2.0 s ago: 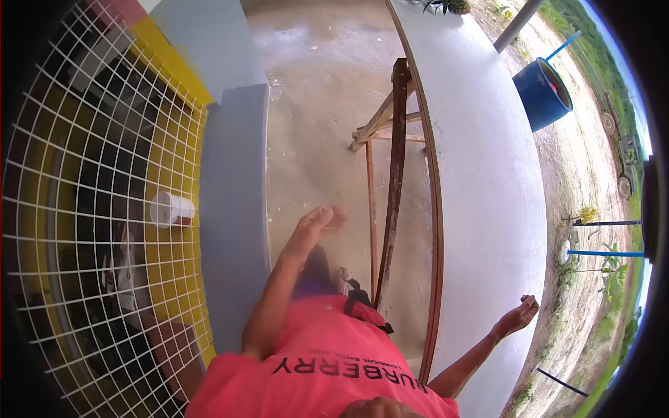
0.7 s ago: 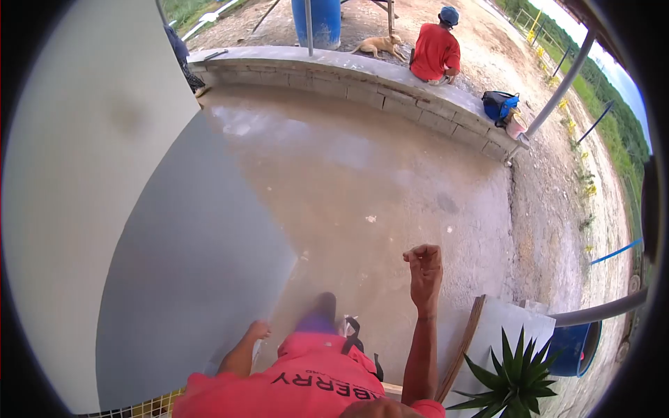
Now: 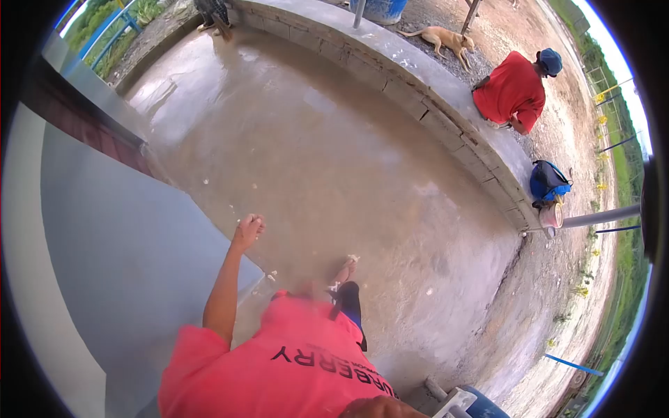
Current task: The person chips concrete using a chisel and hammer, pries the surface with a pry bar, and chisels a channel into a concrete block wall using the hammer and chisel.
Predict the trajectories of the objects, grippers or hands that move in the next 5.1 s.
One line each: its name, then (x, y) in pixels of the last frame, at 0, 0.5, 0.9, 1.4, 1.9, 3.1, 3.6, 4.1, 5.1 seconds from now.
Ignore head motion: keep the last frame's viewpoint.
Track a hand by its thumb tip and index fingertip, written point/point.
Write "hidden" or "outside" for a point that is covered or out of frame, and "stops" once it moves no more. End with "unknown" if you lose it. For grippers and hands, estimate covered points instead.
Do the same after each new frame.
claw hammer with wooden handle: outside outside outside outside outside outside outside outside (238, 37)
short blue pipe-like chisel: hidden hidden hidden outside outside outside outside (228, 3) (316, 38)
left hand: (258, 222)/(261, 223) (285, 247)/(287, 248) (272, 124)/(272, 127) outside (253, 7)/(254, 8) outside outside outside (312, 33)/(317, 36)
right hand: (361, 359)/(362, 360) (442, 153)/(442, 154) outside (360, 82)/(361, 87) outside outside outside outside (242, 38)/(240, 39)

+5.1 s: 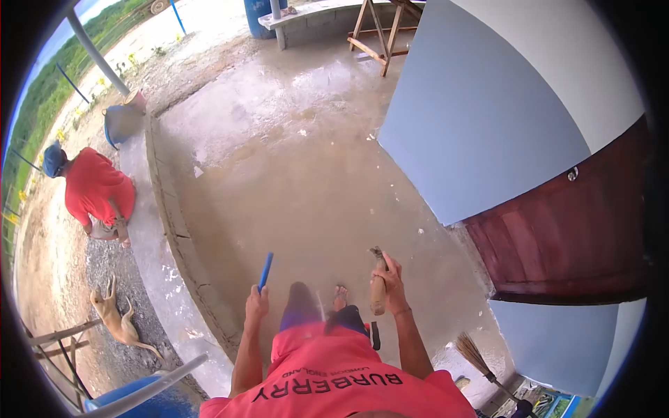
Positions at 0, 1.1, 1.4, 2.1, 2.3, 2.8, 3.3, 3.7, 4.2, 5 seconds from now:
claw hammer with wooden handle: (378, 280) (379, 53) (381, 24) (417, 26) (431, 16) (451, 23) (474, 30) (484, 21) (492, 31) (502, 14)
short blue pipe-like chisel: (263, 277) (267, 122) (284, 127) (398, 21) (403, 22) (435, 20) (457, 15) (465, 28) (488, 33) (468, 23)
left hand: (265, 287)/(260, 290) (272, 125)/(271, 131) (292, 121)/(290, 127) (395, 23)/(393, 26) (400, 24)/(398, 27) (433, 20)/(431, 24) (455, 16)/(454, 19) (464, 29)/(463, 31) (488, 32)/(487, 34) (468, 25)/(468, 27)
right hand: (372, 283)/(374, 274) (376, 57)/(378, 56) (375, 28)/(376, 31) (411, 24)/(412, 26) (427, 13)/(428, 16) (450, 21)/(451, 23) (472, 28)/(473, 30) (483, 20)/(485, 22) (490, 28)/(492, 32) (501, 14)/(502, 15)

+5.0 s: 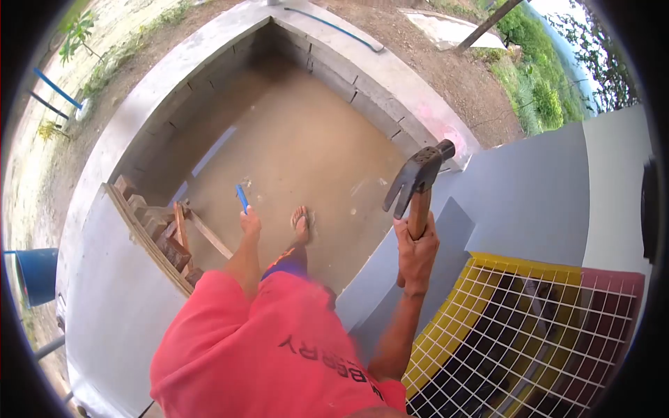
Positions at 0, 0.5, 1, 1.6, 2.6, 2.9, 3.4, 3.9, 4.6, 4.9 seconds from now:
claw hammer with wooden handle: (418, 209) (378, 221) (386, 137) (297, 46) (281, 68) (287, 79) (291, 87) (289, 84) (287, 80) (293, 87)
short blue pipe-like chisel: (244, 202) (203, 158) (231, 164) (205, 49) (284, 59) (296, 71) (303, 76) stops
left hand: (248, 206)/(250, 213) (212, 158)/(214, 165) (235, 164)/(239, 173) (205, 50)/(205, 55) (280, 58)/(281, 58) (292, 70)/(294, 69) (299, 77)/(301, 74) unknown
right hand: (398, 220)/(407, 219) (367, 228)/(371, 235) (379, 135)/(382, 143) (290, 46)/(292, 49) (285, 64)/(281, 69) (293, 77)/(289, 80) (295, 85)/(292, 87) unknown

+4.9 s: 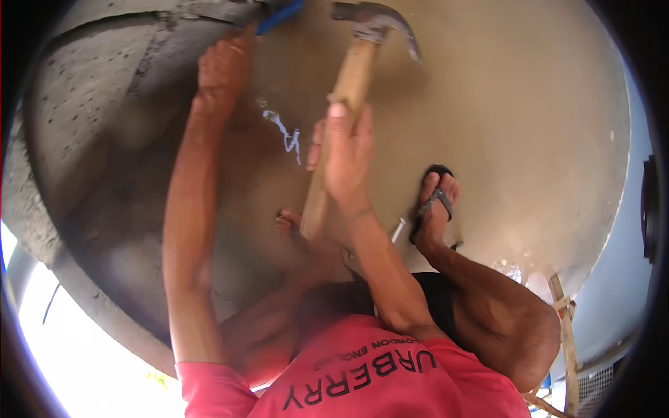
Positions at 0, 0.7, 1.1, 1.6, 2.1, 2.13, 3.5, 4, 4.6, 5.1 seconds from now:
claw hammer with wooden handle: (346, 104) (302, 87) (297, 84) (326, 107) (326, 118) (322, 117) (319, 97) (284, 149) (328, 116) (361, 32)
short blue pipe-like chisel: (270, 23) (276, 20) (272, 20) (263, 54) (268, 21) (270, 21) (272, 20) (257, 31) (242, 44) (269, 60)
left hand: (248, 41)/(246, 29) (257, 43)/(256, 24) (262, 38)/(257, 23) (249, 73)/(243, 59) (255, 41)/(246, 23) (256, 42)/(246, 23) (253, 40)/(251, 30) (236, 47)/(230, 28) (242, 50)/(227, 44) (279, 74)/(283, 82)
right hand: (334, 104)/(329, 108) (310, 71)/(303, 80) (311, 56)/(305, 69) (325, 81)/(317, 98) (344, 98)/(323, 102) (341, 97)/(320, 100) (340, 60)/(321, 73) (279, 125)/(279, 136) (325, 104)/(322, 112) (346, 53)/(370, 43)

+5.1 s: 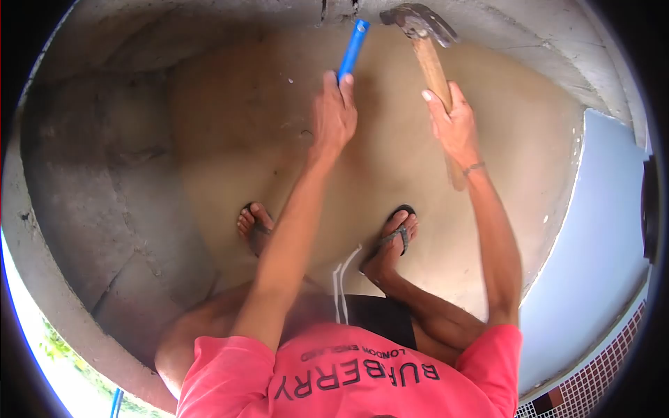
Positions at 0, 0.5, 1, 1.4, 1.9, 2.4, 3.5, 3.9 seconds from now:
claw hammer with wooden handle: (438, 89) (494, 130) (472, 126) (430, 101) (429, 92) (408, 81) (427, 69) (410, 76)
short blue pipe-like chisel: (349, 61) (432, 152) (387, 106) (344, 56) (334, 39) (333, 24) (356, 50) (325, 35)
left hand: (354, 78)/(343, 85) (421, 166)/(415, 151) (384, 126)/(375, 124) (356, 64)/(366, 63) (326, 50)/(315, 44) (322, 34)/(309, 24) (349, 56)/(333, 43) (321, 43)/(302, 36)
right hand: (423, 96)/(434, 98) (476, 141)/(473, 133) (456, 134)/(463, 128) (438, 120)/(432, 85) (434, 115)/(430, 85) (428, 93)/(409, 77) (439, 90)/(432, 70) (430, 93)/(414, 76)

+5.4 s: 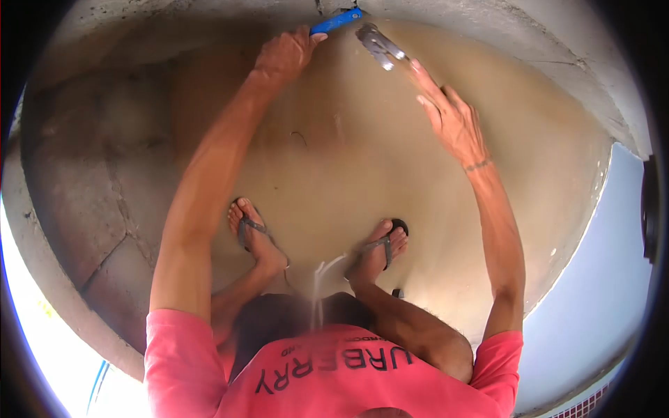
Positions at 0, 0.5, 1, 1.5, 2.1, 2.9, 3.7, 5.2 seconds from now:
claw hammer with wooden handle: (416, 78) (410, 89) (380, 45) (399, 76) (429, 112) (389, 77) (402, 83) (367, 117)
short blue pipe-like chisel: (326, 26) (332, 37) (316, 35) (321, 34) (336, 60) (317, 32) (313, 30) (143, 125)
left hand: (322, 38)/(298, 37) (330, 50)/(310, 50) (305, 46)/(294, 32) (308, 44)/(303, 28) (303, 59)/(302, 48) (307, 42)/(304, 31) (303, 39)/(299, 30) (145, 136)/(155, 118)
right hand: (424, 98)/(414, 65) (418, 113)/(413, 80) (392, 73)/(374, 30) (406, 101)/(400, 62) (428, 123)/(435, 89) (405, 108)/(384, 81) (414, 113)/(404, 84) (377, 130)/(367, 86)

